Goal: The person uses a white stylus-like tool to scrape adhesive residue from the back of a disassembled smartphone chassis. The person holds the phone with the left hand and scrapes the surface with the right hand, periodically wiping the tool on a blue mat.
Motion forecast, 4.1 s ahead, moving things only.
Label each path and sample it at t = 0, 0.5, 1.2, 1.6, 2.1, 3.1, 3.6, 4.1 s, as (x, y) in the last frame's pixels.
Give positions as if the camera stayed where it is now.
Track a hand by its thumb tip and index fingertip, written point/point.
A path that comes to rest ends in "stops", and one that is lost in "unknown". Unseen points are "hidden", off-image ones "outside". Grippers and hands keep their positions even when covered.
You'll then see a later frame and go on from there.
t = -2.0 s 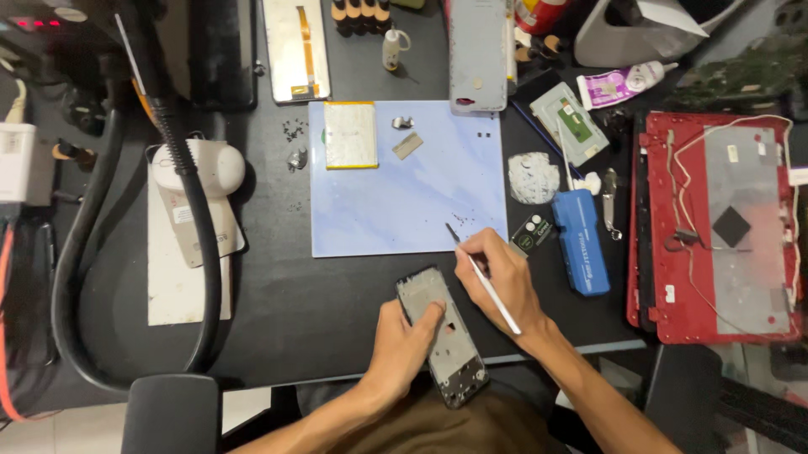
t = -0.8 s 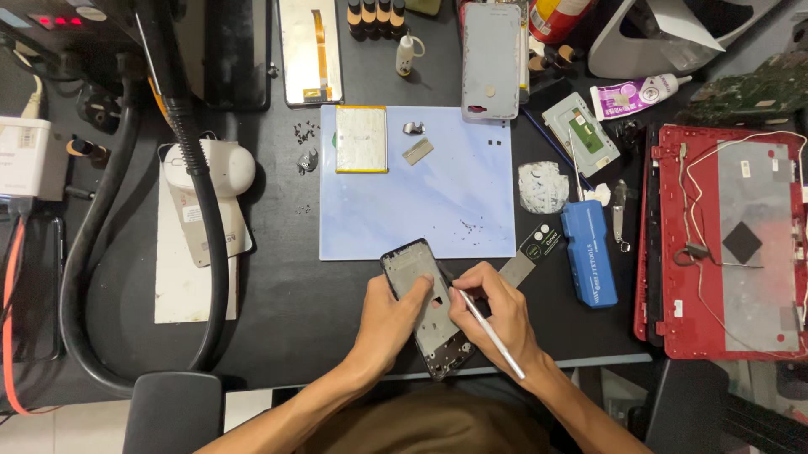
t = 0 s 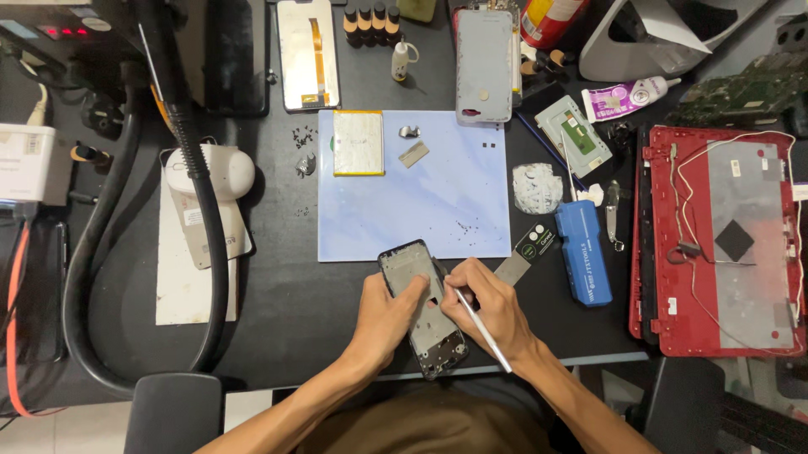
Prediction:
white stylus-like scraping tool: (475, 317) (525, 278) (458, 275) (461, 271) (487, 278) (475, 290) (479, 292) (485, 285)
left hand: (422, 277)/(432, 285) (430, 282)/(438, 286) (416, 279)/(421, 296) (420, 286)/(429, 295) (422, 286)/(434, 290) (438, 308)/(437, 294) (442, 319)/(441, 305) (445, 316)/(443, 300)
right hand: (447, 292)/(454, 281) (489, 251)/(478, 243) (427, 255)/(433, 245) (434, 250)/(443, 241) (448, 265)/(469, 262) (442, 283)/(449, 265) (446, 286)/(459, 272) (451, 276)/(462, 263)

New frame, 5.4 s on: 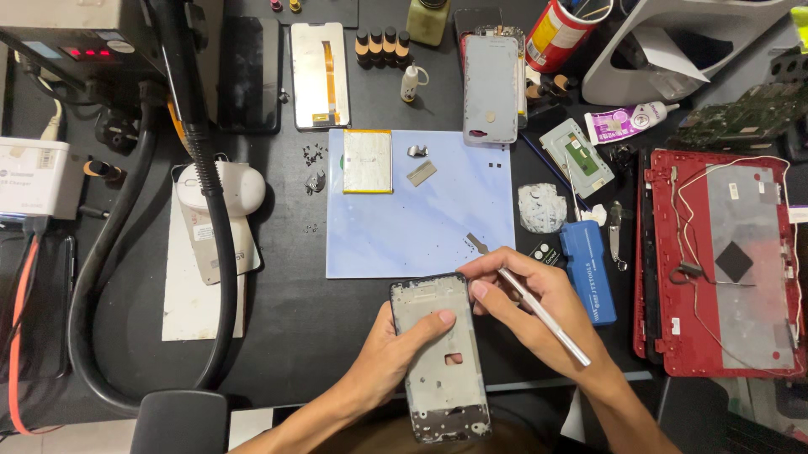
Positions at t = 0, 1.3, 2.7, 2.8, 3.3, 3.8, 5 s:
gray and black phone chassis: (441, 357) (414, 381) (444, 258) (437, 257) (396, 280) (397, 283) (388, 277)
white stylus-like scraping tool: (529, 300) (534, 313) (572, 299) (555, 317) (498, 346) (482, 349) (464, 327)
left hand: (446, 313)/(456, 307) (387, 255)/(457, 326) (443, 321)/(463, 291) (460, 337)/(461, 284) (410, 284)/(420, 308) (409, 287)/(419, 311) (400, 283)/(412, 303)
right hand: (476, 289)/(462, 277) (474, 321)/(470, 304) (520, 282)/(534, 279) (499, 301)/(516, 297) (475, 326)/(479, 303) (457, 333)/(464, 319) (435, 309)/(444, 299)

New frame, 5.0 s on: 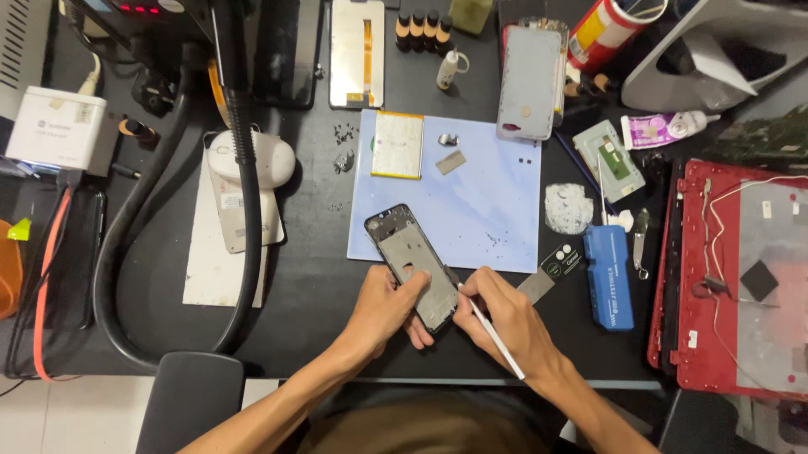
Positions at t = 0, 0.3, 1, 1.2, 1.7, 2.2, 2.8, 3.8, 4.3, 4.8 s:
gray and black phone chassis: (413, 267) (409, 265) (413, 261) (410, 259) (443, 281) (465, 320) (431, 273) (435, 310) (442, 322) (442, 323)
white stylus-like scraping tool: (486, 324) (479, 322) (485, 311) (496, 328) (497, 305) (551, 274) (517, 319) (490, 346) (489, 336) (487, 334)
left hand: (425, 274)/(434, 295) (420, 269)/(429, 287) (424, 267)/(432, 287) (420, 261)/(427, 283) (451, 288)/(456, 313) (466, 334)/(461, 347) (441, 267)/(449, 285) (433, 279)/(432, 293) (437, 285)/(441, 295) (438, 285)/(441, 297)
right hand: (458, 303)/(468, 294) (457, 303)/(462, 291) (461, 295)/(469, 283) (473, 311)/(484, 302) (476, 282)/(484, 272) (502, 270)/(525, 270) (492, 295)/(497, 293) (464, 323)/(473, 313) (466, 314)/(474, 301) (464, 312)/(474, 302)

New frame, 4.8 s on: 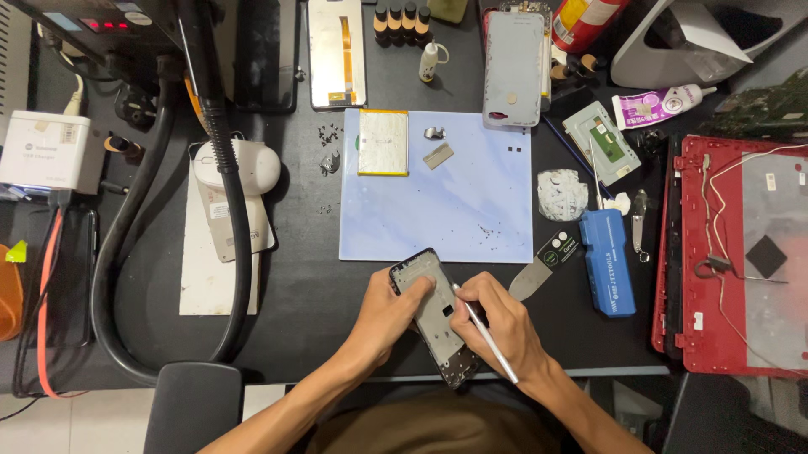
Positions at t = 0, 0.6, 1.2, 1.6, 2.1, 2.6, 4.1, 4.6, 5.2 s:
white stylus-like scraping tool: (480, 327) (474, 322) (489, 311) (481, 318) (482, 322) (476, 322) (478, 340) (487, 328) (475, 331)
right hand: (456, 306)/(465, 295) (452, 299)/(459, 287) (465, 294)/(470, 279) (455, 297)/(462, 284) (453, 300)/(462, 288) (450, 300)/(457, 285) (454, 316)/(456, 306) (453, 298)/(461, 288) (448, 301)/(456, 292)

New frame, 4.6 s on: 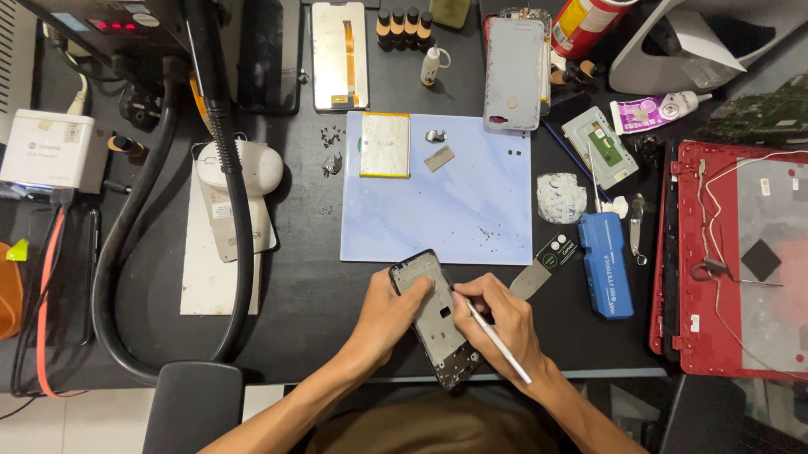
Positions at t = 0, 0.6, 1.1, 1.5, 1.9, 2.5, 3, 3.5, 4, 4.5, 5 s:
white stylus-like scraping tool: (489, 329) (477, 332) (478, 332) (473, 326) (470, 318) (485, 328) (477, 324) (478, 315) (476, 324) (472, 317) (475, 325)

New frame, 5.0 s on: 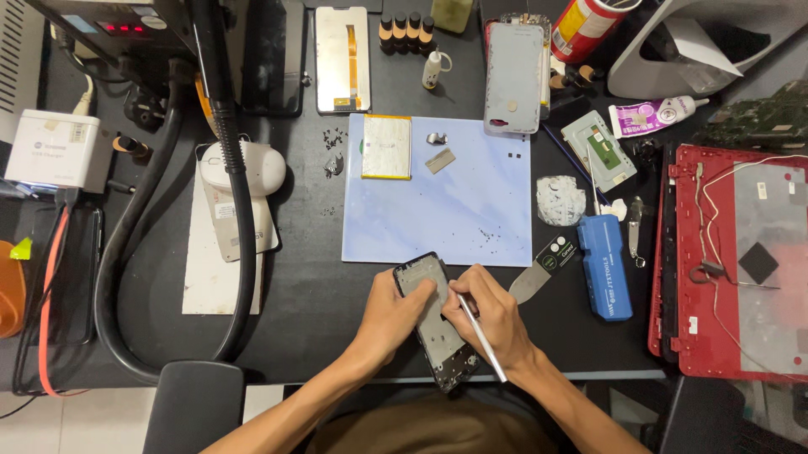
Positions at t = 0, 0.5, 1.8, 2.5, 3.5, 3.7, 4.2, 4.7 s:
gray and black phone chassis: (437, 322) (435, 320) (436, 321) (451, 344) (453, 351) (453, 350) (458, 346) (457, 340)
white stylus-like scraping tool: (476, 327) (470, 324) (474, 324) (504, 313) (492, 314) (493, 312) (504, 305) (523, 265)
left hand: (430, 282)/(434, 295) (430, 283)/(433, 299) (430, 282)/(434, 296) (450, 302)/(455, 313) (461, 312)/(459, 306) (461, 312)/(458, 306) (463, 306)/(466, 304) (457, 298)/(459, 306)
right hand: (448, 296)/(458, 287) (444, 296)/(452, 289) (447, 296)/(454, 287) (477, 276)/(476, 269) (474, 296)/(482, 287) (473, 298)/(482, 293) (477, 292)/(492, 287) (497, 249)/(510, 246)

